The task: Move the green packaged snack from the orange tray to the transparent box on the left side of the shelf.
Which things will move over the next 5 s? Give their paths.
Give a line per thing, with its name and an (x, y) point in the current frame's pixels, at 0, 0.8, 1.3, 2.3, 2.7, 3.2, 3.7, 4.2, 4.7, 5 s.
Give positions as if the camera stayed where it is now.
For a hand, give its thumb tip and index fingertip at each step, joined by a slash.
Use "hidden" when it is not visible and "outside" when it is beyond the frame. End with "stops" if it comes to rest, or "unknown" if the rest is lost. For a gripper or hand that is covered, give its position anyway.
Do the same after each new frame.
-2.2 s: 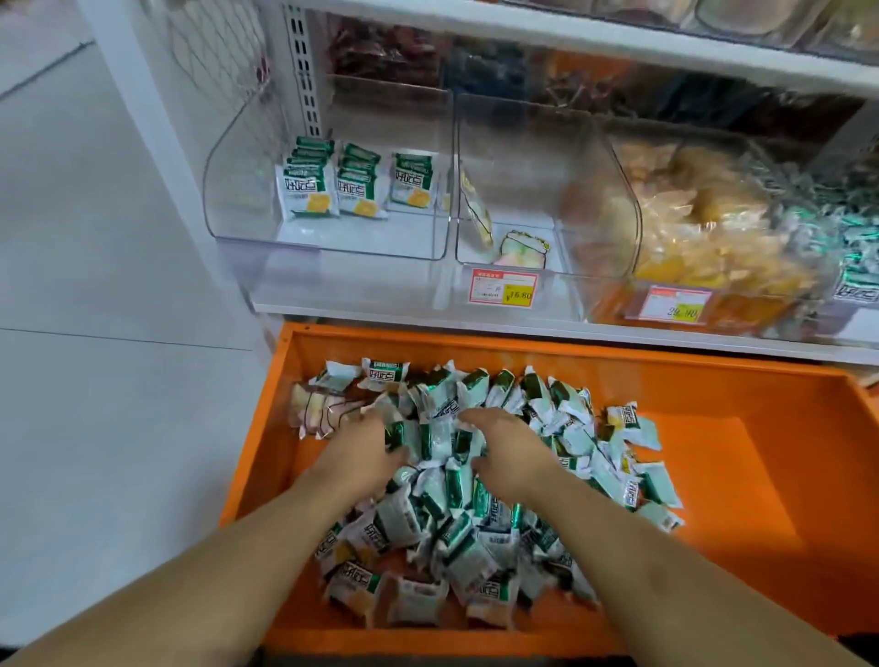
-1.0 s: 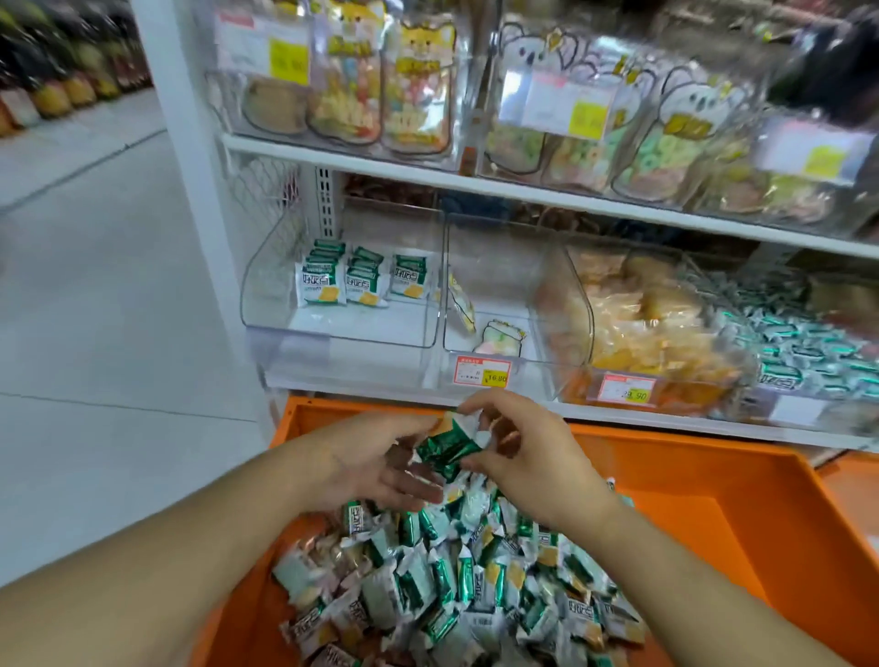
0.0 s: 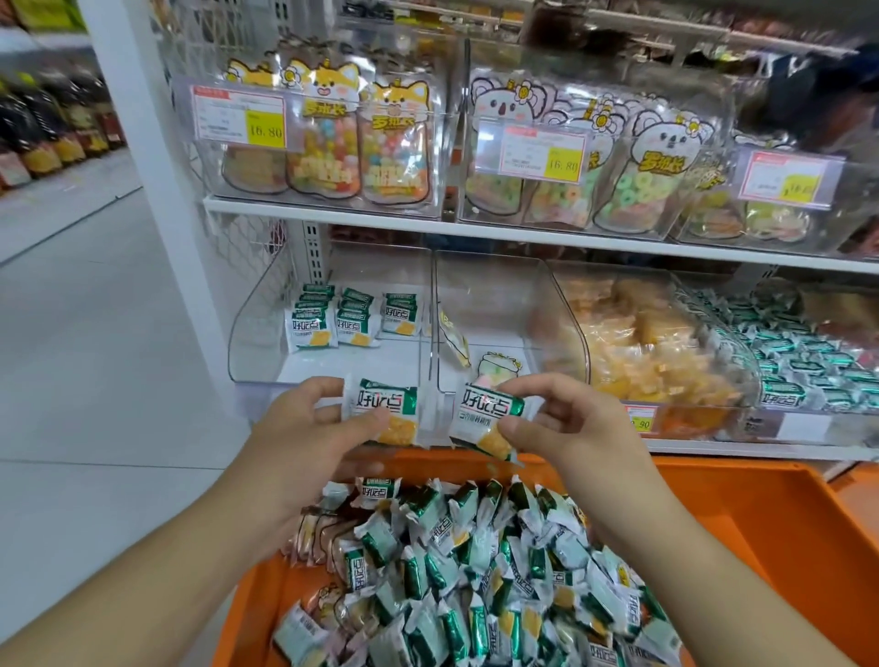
small stack of green-and-white snack packets: (433, 415) (410, 427) (390, 329) (395, 334) stops
stack of green-and-white snack packets: hidden hidden hidden hidden hidden hidden hidden hidden (431, 512) (454, 525)
left hand: (391, 412)/(373, 385) (422, 458)/(412, 410) (402, 348)/(388, 306) (393, 334)/(392, 306) (399, 334)/(395, 301) (411, 414)/(416, 387) (406, 582)/(395, 557) (420, 571)/(406, 585) (430, 529)/(409, 521) (459, 558)/(423, 515)
right hand: (504, 421)/(505, 394) (425, 442)/(430, 393) (426, 397)/(419, 328) (446, 410)/(423, 345) (442, 397)/(424, 333) (463, 460)/(459, 388) (479, 559)/(464, 496) (460, 529)/(455, 491) (447, 553)/(438, 477) (474, 571)/(464, 474)

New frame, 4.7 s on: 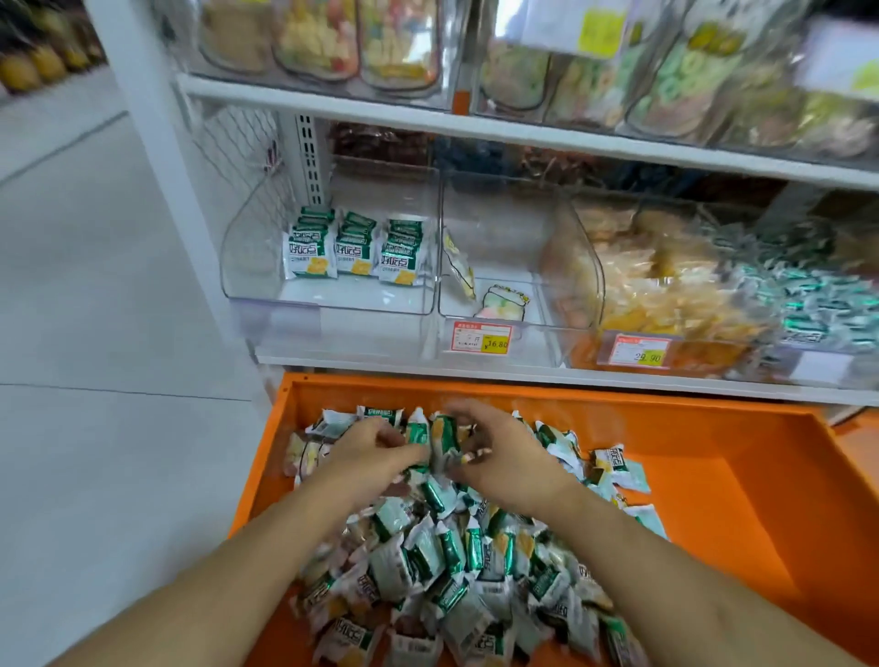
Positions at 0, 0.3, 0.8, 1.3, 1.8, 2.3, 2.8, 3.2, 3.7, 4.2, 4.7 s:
stack of green-and-white snack packets: (431, 435) (455, 436) (445, 377) (437, 385) (361, 426) (369, 437) (361, 409) (389, 373) (399, 360) (383, 383) (380, 373)
left hand: (430, 451)/(410, 443) (460, 467)/(423, 427) (422, 401)/(398, 360) (449, 413)/(424, 373) (373, 446)/(345, 394) (378, 452)/(361, 404) (367, 426)/(353, 376) (387, 398)/(366, 350) (412, 356)/(389, 328) (417, 411)/(383, 325) (360, 412)/(373, 329)
right hand: (447, 473)/(439, 402) (474, 483)/(467, 388) (501, 373)/(487, 334) (446, 381)/(460, 379) (441, 461)/(432, 416) (420, 457)/(435, 444) (464, 453)/(454, 419) (431, 392)/(444, 348) (410, 369)/(414, 373) (397, 408)/(404, 330) (363, 424)/(375, 346)

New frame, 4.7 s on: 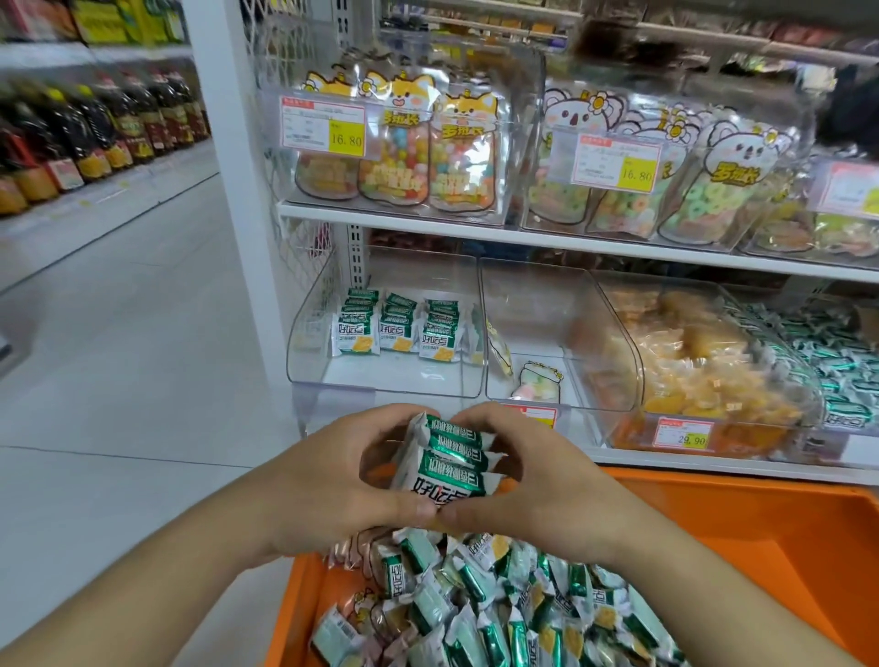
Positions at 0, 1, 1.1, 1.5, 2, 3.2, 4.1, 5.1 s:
stack of green-and-white snack packets: (448, 466) (337, 350) (337, 350) (337, 351) (346, 361) stops
stack of green-and-white snack packets: hidden hidden hidden hidden hidden (457, 534) (497, 510) (528, 452)
left hand: (434, 508)/(438, 422) (319, 398)/(328, 351) (320, 399)/(328, 351) (324, 398)/(325, 349) (319, 404)/(325, 351) (436, 551)/(402, 526) (488, 516)/(468, 492) (533, 496)/(501, 436)
right hand: (439, 521)/(445, 441) (331, 374)/(352, 321) (332, 375)/(359, 319) (337, 373)/(369, 326) (332, 374)/(371, 321) (484, 549)/(506, 488) (510, 522)/(535, 504) (539, 453)/(573, 445)

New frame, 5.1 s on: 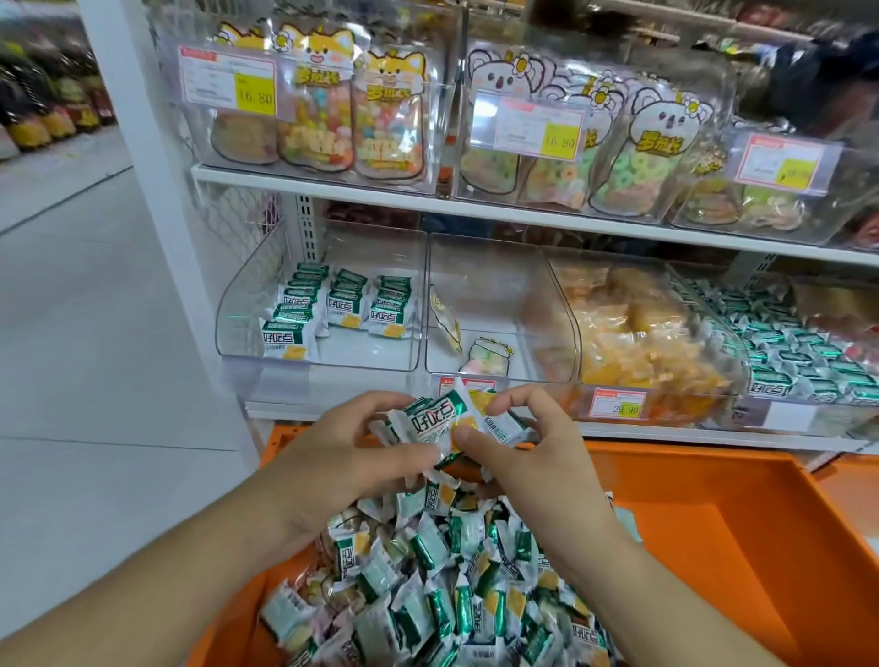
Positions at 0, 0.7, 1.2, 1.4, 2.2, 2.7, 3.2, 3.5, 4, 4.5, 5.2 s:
stack of green-and-white snack packets: (448, 421) (433, 430) (427, 428) (423, 432) (361, 389) (375, 319) (351, 333) (344, 330) (347, 331) (343, 334) (342, 337)
left hand: (445, 463)/(426, 407) (407, 432)/(384, 395) (417, 437)/(399, 401) (423, 436)/(409, 408) (383, 429)/(364, 370) (383, 345)/(376, 295) (357, 353)/(357, 297) (348, 345)/(350, 288) (349, 345)/(348, 284) (346, 334)/(351, 291) (365, 325)/(369, 289)
right hand: (458, 422)/(495, 413) (471, 445)/(480, 366) (463, 406)/(472, 415) (451, 406)/(455, 425) (401, 397)/(405, 393) (439, 354)/(450, 323) (441, 368)/(448, 340) (412, 395)/(404, 326) (415, 400)/(412, 327) (420, 402)/(415, 332) (466, 417)/(466, 343)

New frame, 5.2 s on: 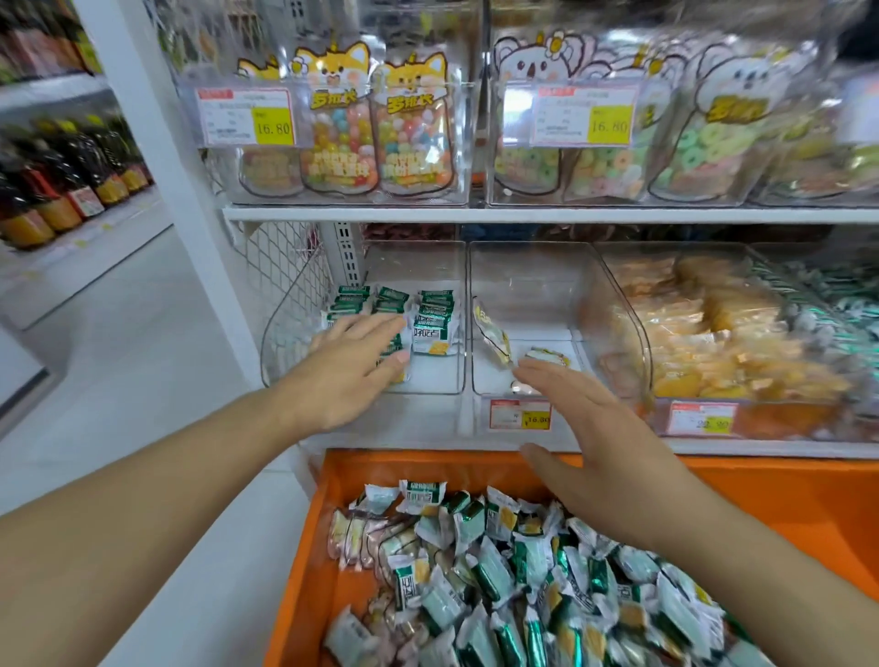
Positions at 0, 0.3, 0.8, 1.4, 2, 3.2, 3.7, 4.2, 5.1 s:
stack of green-and-white snack packets: hidden hidden hidden hidden (517, 539) (472, 506) (433, 541) (447, 575) (451, 507)
left hand: (405, 348)/(408, 309) (450, 485)/(458, 457) (453, 606)/(435, 563) (446, 587)/(446, 581) (486, 506)/(483, 522) (482, 532)/(459, 492) (455, 555)/(430, 540) (468, 565)/(441, 562) (429, 526)/(434, 464)
right hand: (521, 446)/(515, 362) (545, 514)/(545, 438) (565, 609)/(554, 555) (552, 586)/(537, 594) (535, 546)/(536, 533) (525, 502)/(498, 499) (537, 551)/(531, 531) (520, 572)/(527, 538) (520, 564)/(504, 485)

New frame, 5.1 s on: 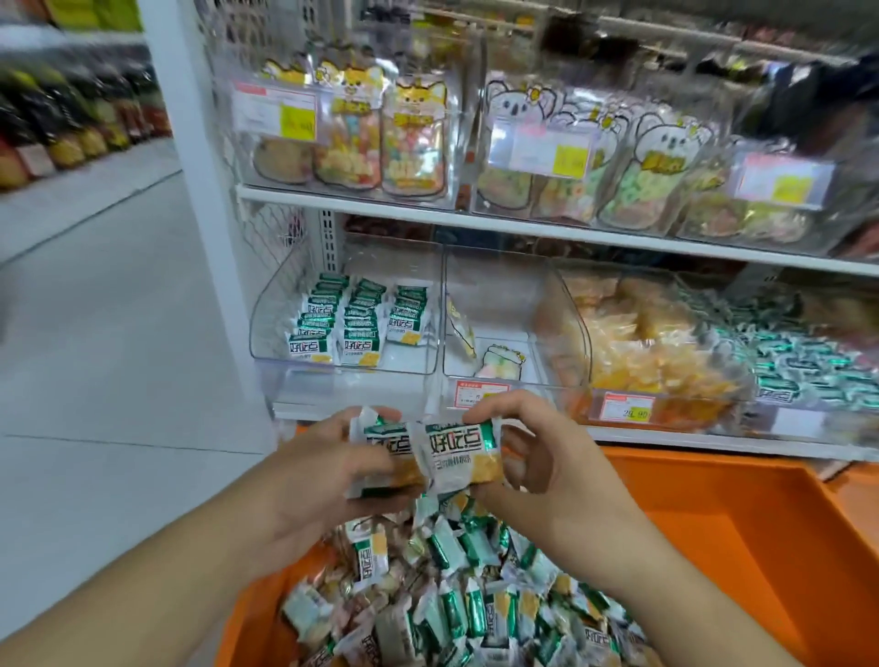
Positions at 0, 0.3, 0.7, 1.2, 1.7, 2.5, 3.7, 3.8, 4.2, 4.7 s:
stack of green-and-white snack packets: (426, 454) (429, 434) (417, 431) (410, 422) (392, 331) (408, 344) stops
left hand: (406, 470)/(411, 424) (414, 460)/(437, 426) (439, 462)/(433, 420) (443, 429)/(416, 396) (411, 371)/(399, 314) (417, 370)/(421, 312) (407, 365)/(412, 303) (410, 364)/(411, 312) (413, 366)/(412, 321) (408, 353)/(405, 313)
right hand: (479, 496)/(472, 434) (447, 468)/(452, 403) (436, 456)/(440, 381) (428, 424)/(416, 392) (418, 345)/(426, 296) (439, 355)/(450, 311) (438, 367)/(447, 319) (438, 367)/(447, 320) (437, 369)/(448, 309) (441, 370)/(451, 313)

